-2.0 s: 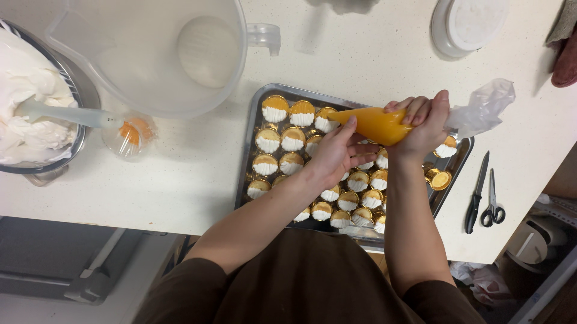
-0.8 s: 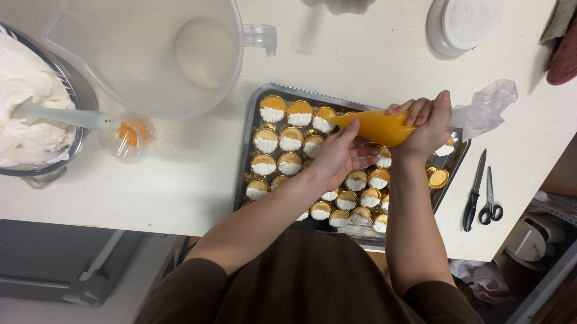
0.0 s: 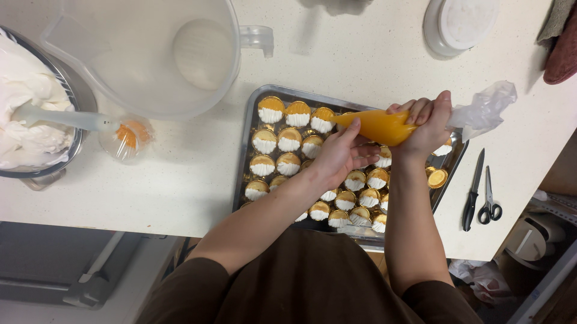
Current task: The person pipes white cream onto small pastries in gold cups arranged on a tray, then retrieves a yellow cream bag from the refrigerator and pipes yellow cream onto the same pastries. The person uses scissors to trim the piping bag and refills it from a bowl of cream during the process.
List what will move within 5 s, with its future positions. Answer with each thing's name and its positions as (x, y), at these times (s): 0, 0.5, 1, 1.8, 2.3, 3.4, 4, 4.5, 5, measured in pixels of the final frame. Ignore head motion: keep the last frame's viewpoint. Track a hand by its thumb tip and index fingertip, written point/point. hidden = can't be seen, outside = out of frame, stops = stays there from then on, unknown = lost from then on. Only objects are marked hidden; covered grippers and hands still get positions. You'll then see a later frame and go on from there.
yellow cream piping bag: (391, 126) (393, 127) (395, 127) (404, 144) (404, 229) (370, 241) (416, 190) (415, 143) (406, 130)
left hand: (355, 119)/(370, 127) (356, 119)/(370, 127) (359, 118)/(373, 127) (367, 134)/(382, 142) (372, 212)/(384, 205) (359, 229)/(365, 211) (400, 185)/(399, 169) (375, 138)/(391, 138) (370, 125)/(388, 126)
right hand: (451, 95)/(429, 122) (452, 95)/(430, 123) (454, 95)/(432, 122) (464, 121)/(439, 144) (459, 235)/(427, 227) (406, 235)/(382, 236) (473, 169)/(445, 189) (471, 123)/(441, 144) (457, 102)/(431, 126)

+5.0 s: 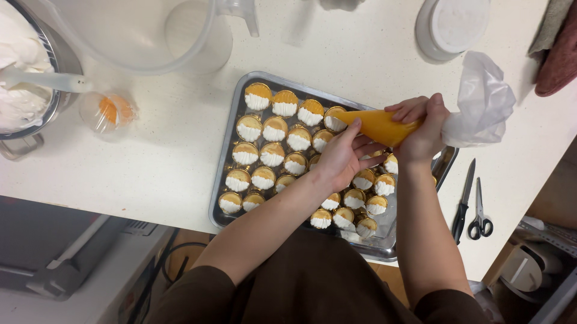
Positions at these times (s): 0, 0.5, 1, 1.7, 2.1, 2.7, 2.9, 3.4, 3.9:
left hand: (355, 120)/(374, 125) (356, 118)/(375, 123) (356, 117)/(373, 122) (358, 119)/(376, 124) (360, 120)/(377, 125) (363, 118)/(378, 123) (363, 121)/(379, 128) (366, 118)/(380, 125) (367, 124)/(381, 130)
right hand: (441, 98)/(415, 122) (437, 90)/(413, 119) (440, 91)/(416, 117) (440, 91)/(418, 118) (443, 94)/(421, 121) (450, 93)/(426, 119) (446, 96)/(424, 122) (453, 96)/(428, 121) (452, 100)/(429, 126)

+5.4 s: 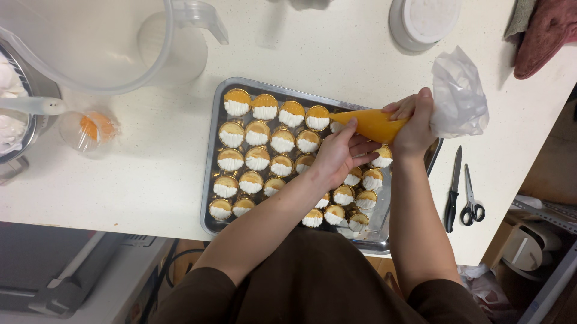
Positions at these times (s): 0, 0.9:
yellow cream piping bag: (382, 126) (419, 144)
left hand: (353, 120)/(370, 127) (377, 128)/(393, 134)
right hand: (428, 92)/(410, 116) (480, 134)/(440, 130)

